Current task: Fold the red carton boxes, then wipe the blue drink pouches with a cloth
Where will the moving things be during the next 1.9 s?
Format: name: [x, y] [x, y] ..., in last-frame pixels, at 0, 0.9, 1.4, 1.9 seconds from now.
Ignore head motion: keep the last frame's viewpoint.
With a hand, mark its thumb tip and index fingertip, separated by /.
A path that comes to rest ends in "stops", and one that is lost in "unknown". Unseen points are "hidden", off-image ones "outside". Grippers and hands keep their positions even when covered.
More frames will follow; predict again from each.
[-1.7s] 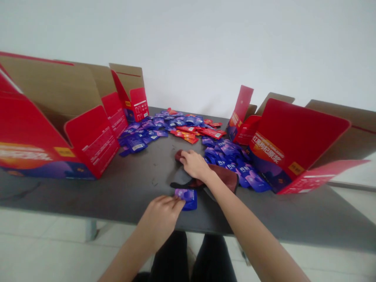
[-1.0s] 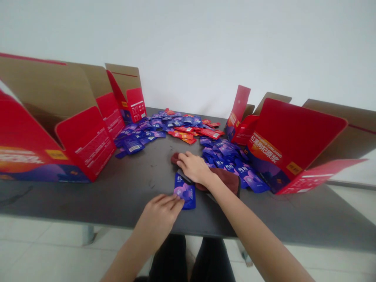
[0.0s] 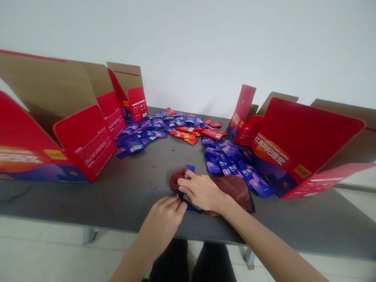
brown and grey cloth: [226, 192] [263, 172] [228, 185] [228, 194]
blue drink pouch: [188, 196] [192, 189] [188, 191] [187, 194]
left hand: [178, 207]/[186, 206] [180, 207]/[190, 198] [180, 209]/[191, 203] [182, 209]/[192, 205]
right hand: [182, 188]/[181, 188] [274, 133]/[262, 143] [186, 170]/[186, 169] [181, 181]/[180, 180]

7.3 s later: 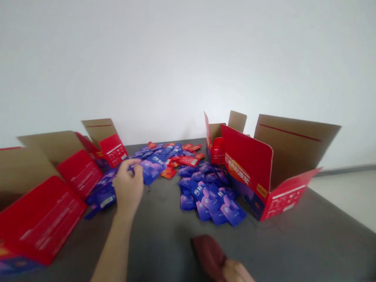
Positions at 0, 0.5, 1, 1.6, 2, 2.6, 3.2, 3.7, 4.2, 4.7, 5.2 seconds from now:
brown and grey cloth: hidden outside [187, 244] [181, 247] [188, 229] [179, 246] [172, 247] [181, 246] [176, 253] [161, 248] [185, 219]
blue drink pouch: [147, 169] [152, 233] [152, 217] [142, 255] [145, 257] [147, 255] [143, 261] [150, 265] [151, 246] [149, 257] [147, 249]
left hand: [137, 164]/[139, 162] [144, 256]/[145, 231] [136, 262]/[152, 256] [131, 272]/[149, 263] [124, 281]/[148, 264] [127, 280]/[143, 280] [135, 275]/[147, 266] [133, 281]/[148, 272] [133, 279]/[146, 280] [136, 274]/[149, 272] [138, 262]/[144, 261]

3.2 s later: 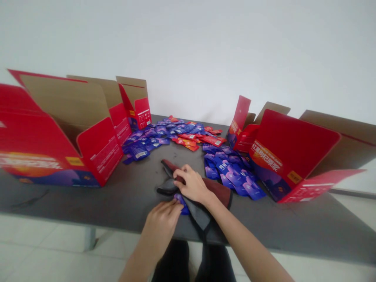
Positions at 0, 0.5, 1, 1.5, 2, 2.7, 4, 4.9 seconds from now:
brown and grey cloth: [206, 200] [212, 201] [216, 203] [201, 197] [216, 184] [211, 209] [193, 195] [214, 197]
blue drink pouch: [182, 203] [187, 209] [187, 196] [187, 203] [187, 196] [184, 208] [184, 208] [186, 205]
left hand: [176, 209]/[184, 207] [174, 213]/[185, 212] [175, 212]/[182, 216] [178, 209]/[186, 212] [182, 201]/[185, 202] [174, 210]/[184, 208] [175, 215]/[184, 213] [182, 213]/[191, 210]
right hand: [178, 182]/[176, 178] [177, 187]/[176, 183] [178, 189]/[180, 191] [181, 170]/[181, 173] [186, 162]/[186, 165] [194, 182]/[193, 184] [180, 173]/[181, 176] [180, 179]/[181, 180]

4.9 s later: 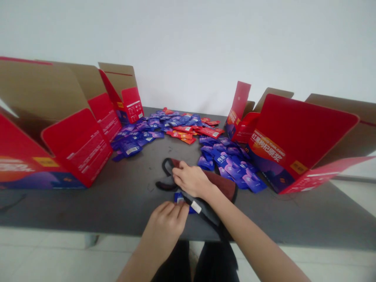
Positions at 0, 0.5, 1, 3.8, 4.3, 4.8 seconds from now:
brown and grey cloth: [211, 192] [288, 187] [339, 258] hidden hidden [292, 227]
blue drink pouch: [183, 201] [196, 159] [227, 158] [232, 159] stops
blue drink pouch: hidden hidden hidden [155, 131] [158, 138] [188, 195]
left hand: [177, 212]/[187, 208] [186, 165]/[185, 166] [242, 160]/[238, 157] [168, 136]/[164, 132] [169, 143]/[171, 139] [188, 211]/[195, 197]
right hand: [174, 176]/[176, 176] [321, 173]/[288, 170] outside/[364, 253] unknown

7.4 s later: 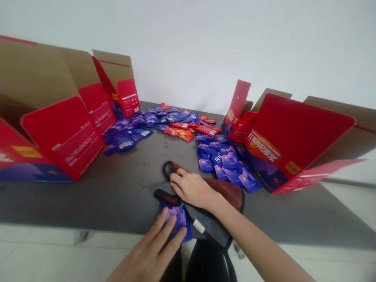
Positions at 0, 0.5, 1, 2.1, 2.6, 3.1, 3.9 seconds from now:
brown and grey cloth: [209, 208] [208, 216] [193, 220] [191, 213] [200, 205] [202, 211] [206, 208]
blue drink pouch: [177, 221] [180, 217] [164, 204] [170, 235] [167, 223] [180, 196] [181, 189]
left hand: [165, 245]/[184, 229] [157, 253]/[181, 237] [160, 245]/[179, 233] [147, 245]/[170, 243] [145, 251]/[168, 233] [159, 234]/[180, 227] [165, 226]/[184, 221]
right hand: [172, 185]/[173, 184] [166, 210]/[166, 207] [173, 203]/[170, 186] [158, 202]/[157, 198] [162, 198]/[159, 196] [163, 212]/[163, 208] [168, 196]/[167, 193]

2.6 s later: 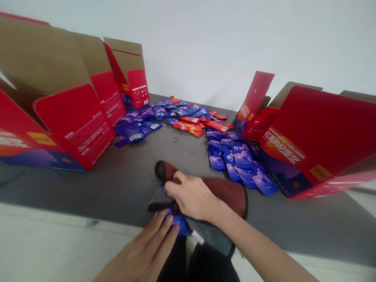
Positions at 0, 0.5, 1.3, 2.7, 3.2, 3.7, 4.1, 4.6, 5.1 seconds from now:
brown and grey cloth: [211, 205] [216, 213] [219, 209] [263, 150] [288, 172] [206, 206] [210, 188] [206, 199] [188, 201]
blue drink pouch: [177, 221] [190, 194] [192, 187] [190, 193] [180, 191] [178, 191] [177, 190] [179, 193] hidden
left hand: [155, 248]/[177, 232] [169, 232]/[190, 227] [175, 224]/[193, 220] [176, 195]/[169, 185] [173, 209]/[176, 202] [174, 210]/[178, 205] [172, 215]/[183, 207] [154, 222]/[179, 217] [162, 221]/[179, 220]
right hand: [172, 194]/[168, 192] [174, 211]/[173, 206] [179, 193]/[177, 190] [291, 106]/[268, 106] [313, 140]/[296, 137] [180, 176]/[179, 172] [172, 163]/[172, 161] [165, 188]/[163, 186] [163, 179]/[163, 176]

